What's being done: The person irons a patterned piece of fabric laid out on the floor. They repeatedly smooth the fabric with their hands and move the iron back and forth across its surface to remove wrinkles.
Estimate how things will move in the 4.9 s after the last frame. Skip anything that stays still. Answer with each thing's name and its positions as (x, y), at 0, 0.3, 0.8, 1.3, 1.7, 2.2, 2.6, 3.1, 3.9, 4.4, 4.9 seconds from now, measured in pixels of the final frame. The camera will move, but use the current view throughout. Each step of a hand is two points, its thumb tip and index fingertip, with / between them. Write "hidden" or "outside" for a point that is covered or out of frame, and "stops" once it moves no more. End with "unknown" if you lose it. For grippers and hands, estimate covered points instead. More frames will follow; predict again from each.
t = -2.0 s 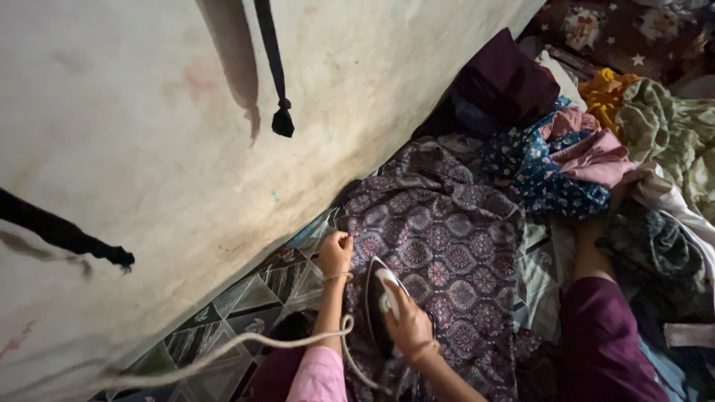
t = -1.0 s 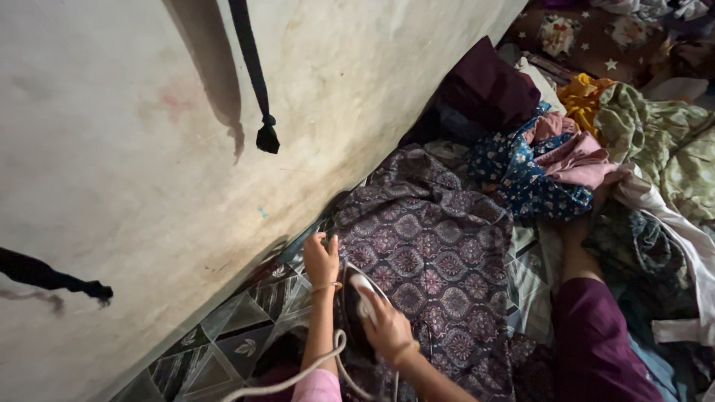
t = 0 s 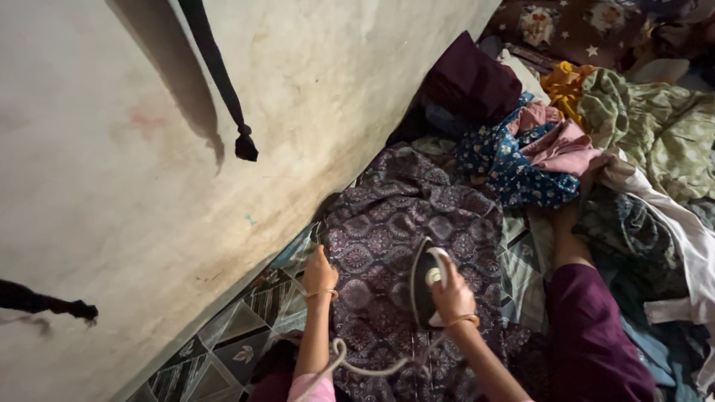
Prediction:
black and white electric iron: (430, 281) (452, 267) (479, 267) (485, 303) (482, 279) (477, 263) (458, 307) (443, 265) (392, 281) (358, 252) (352, 300)
left hand: (329, 265)/(320, 248) (331, 266)/(320, 248) (331, 266)/(321, 248) (335, 265)/(319, 251) (336, 266)/(318, 250) (336, 267)/(317, 252) (331, 269)/(318, 253) (328, 271)/(318, 256) (335, 264)/(314, 251) (326, 268)/(315, 252) (315, 252)/(305, 237)
right hand: (440, 280)/(444, 257) (456, 259)/(462, 234) (483, 261)/(492, 237) (489, 305)/(499, 277) (488, 271)/(498, 250) (481, 257)/(489, 233) (468, 313)/(470, 281) (447, 258)/(454, 233) (397, 279)/(398, 255) (359, 246)/(360, 220) (357, 313)/(353, 282)

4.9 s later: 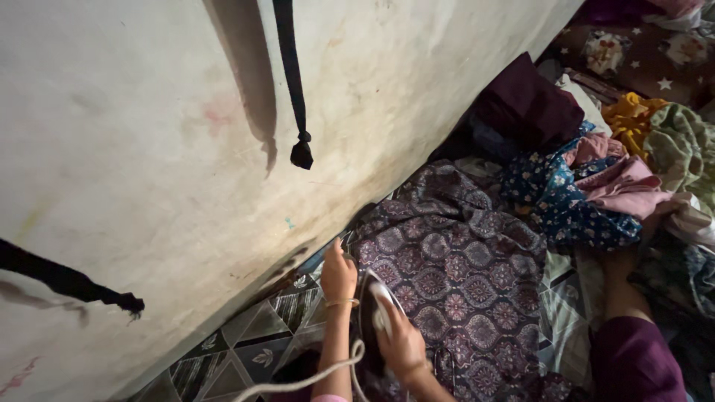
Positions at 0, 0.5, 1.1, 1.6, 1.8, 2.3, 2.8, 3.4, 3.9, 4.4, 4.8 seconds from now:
black and white electric iron: (380, 315) (376, 307) (408, 350) (359, 314) (309, 284) (293, 279) stops
purple patterned garment: (452, 286) (452, 286) (452, 286) (452, 286) (452, 286) (452, 286) (431, 304) (440, 310) (486, 370) outside (441, 345)
left hand: (345, 255)/(337, 238) (338, 256)/(329, 236) (417, 351)/(402, 352) (376, 328)/(360, 316) (332, 298)/(315, 293) (317, 298)/(298, 289) outside (366, 306)/(362, 288) outside outside/(406, 399) (424, 324)/(411, 304)
right hand: (381, 327)/(382, 295) (375, 306)/(374, 277) (410, 361)/(425, 323) (398, 372)/(412, 321) (450, 350)/(470, 313) (478, 357)/(489, 332) (505, 333)/(526, 317) (523, 338)/(524, 323) outside outside (460, 344)/(462, 326)

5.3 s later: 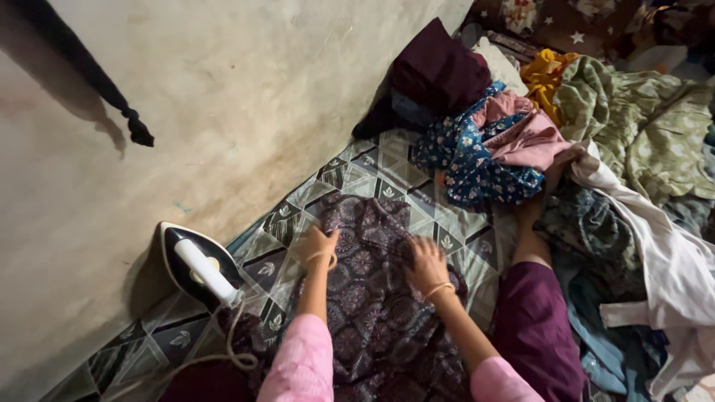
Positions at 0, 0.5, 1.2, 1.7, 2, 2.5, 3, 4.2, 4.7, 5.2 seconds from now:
black and white electric iron: (202, 268) (202, 268) (202, 268) (202, 268) (202, 268) (202, 268) (205, 262) (389, 305) (386, 315) (387, 315)
purple patterned garment: (374, 304) (371, 276) (364, 276) (369, 287) (366, 295) stops
left hand: (338, 235)/(317, 234) (284, 200)/(275, 202) (315, 242)/(295, 228) (281, 254)/(278, 238) (341, 267)/(331, 244) (326, 299)/(303, 277) (238, 271)/(217, 272) (401, 284)/(393, 276) outside (276, 351)/(282, 329)
right hand: (405, 266)/(413, 237) (449, 200)/(450, 194) (409, 246)/(422, 226) (451, 260)/(464, 262) (418, 270)/(434, 252) (435, 292)/(457, 274) (381, 369)/(380, 339) (423, 372)/(424, 354) (385, 308)/(403, 280) (389, 312)/(405, 282)

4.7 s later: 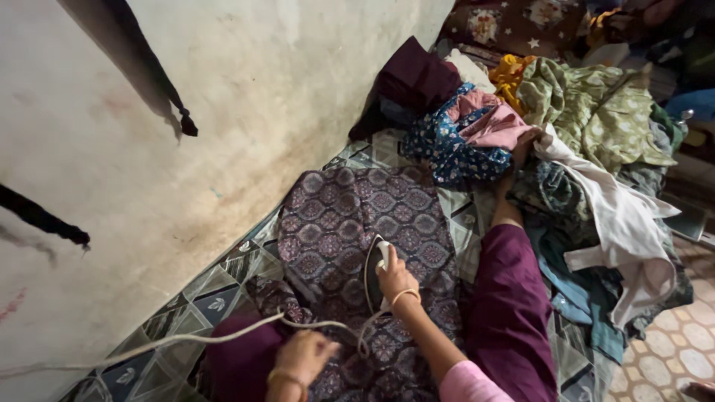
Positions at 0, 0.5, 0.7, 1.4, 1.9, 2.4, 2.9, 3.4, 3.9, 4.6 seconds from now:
black and white electric iron: (380, 275) (380, 275) (382, 276) (380, 277) (372, 235) (393, 243) (434, 252) (437, 250) (435, 232) (429, 183)
left hand: (337, 346)/(325, 354) (291, 290)/(294, 270) (343, 292)/(351, 275) (318, 285)/(293, 261) (321, 275)/(297, 253) (318, 275)/(294, 252) (321, 273)/(297, 251) (318, 274)/(294, 250) (318, 277)/(295, 256) (321, 283)/(297, 262)
right hand: (379, 269)/(393, 246) (382, 272)/(395, 246) (387, 273)/(398, 247) (385, 274)/(389, 253) (372, 227)/(376, 209) (399, 238)/(404, 219) (440, 246)/(450, 227) (445, 245)/(452, 227) (441, 225)/(448, 208) (435, 176)/(439, 159)

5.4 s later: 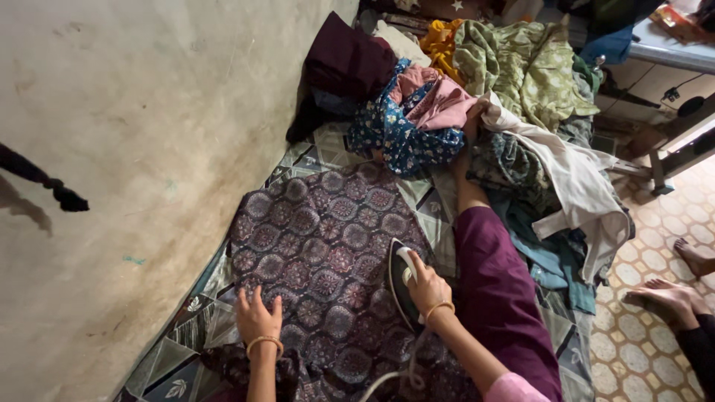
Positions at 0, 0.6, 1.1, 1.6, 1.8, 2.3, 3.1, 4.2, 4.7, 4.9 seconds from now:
black and white electric iron: (406, 283) (368, 188) (373, 202) (396, 289) (373, 262) (350, 183) (384, 292) (327, 303) (282, 255) (278, 259)
left hand: (279, 298)/(256, 286) (305, 320)/(269, 294) (309, 315)/(269, 289) (286, 304)/(257, 291) (288, 308)/(257, 291) (288, 301)/(254, 286) (260, 305)/(238, 307) (230, 301)/(223, 304) (223, 300)/(203, 301) (219, 299)/(200, 301)
right hand: (410, 277)/(411, 250) (371, 178)/(373, 157) (376, 193)/(377, 172) (401, 287)/(399, 259) (380, 256)/(378, 231) (353, 173)/(354, 152) (389, 290)/(386, 260) (333, 296)/(328, 272) (279, 247)/(278, 223) (274, 249)/(273, 226)

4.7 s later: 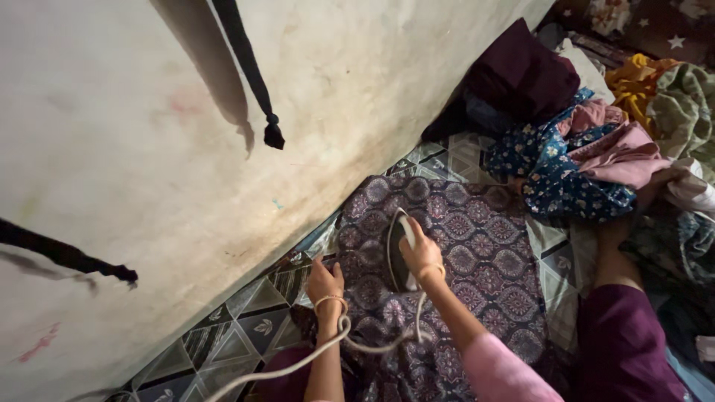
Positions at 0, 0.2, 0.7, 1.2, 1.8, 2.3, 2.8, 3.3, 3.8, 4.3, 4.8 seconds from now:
black and white electric iron: (403, 249) (396, 250) (389, 283) (369, 310) (356, 291) (361, 307) (391, 308) (430, 274) (487, 273) (515, 274) (496, 343)
left hand: (337, 264)/(320, 258) (333, 261)/(317, 256) (333, 252)/(313, 246) (328, 251)/(315, 245) (324, 251)/(323, 248) (329, 251)/(327, 249) (338, 251)/(334, 249) (344, 263)/(335, 258) (350, 266)/(338, 255) (351, 269)/(336, 253) (399, 293)/(385, 279)
right hand: (404, 240)/(410, 217) (397, 240)/(403, 218) (391, 276)/(397, 253) (368, 313)/(374, 285) (361, 284)/(354, 277) (356, 307)/(354, 282) (390, 306)/(393, 280) (436, 269)/(444, 246) (495, 263)/(508, 242) (522, 259)/(541, 242) (495, 325)/(511, 301)

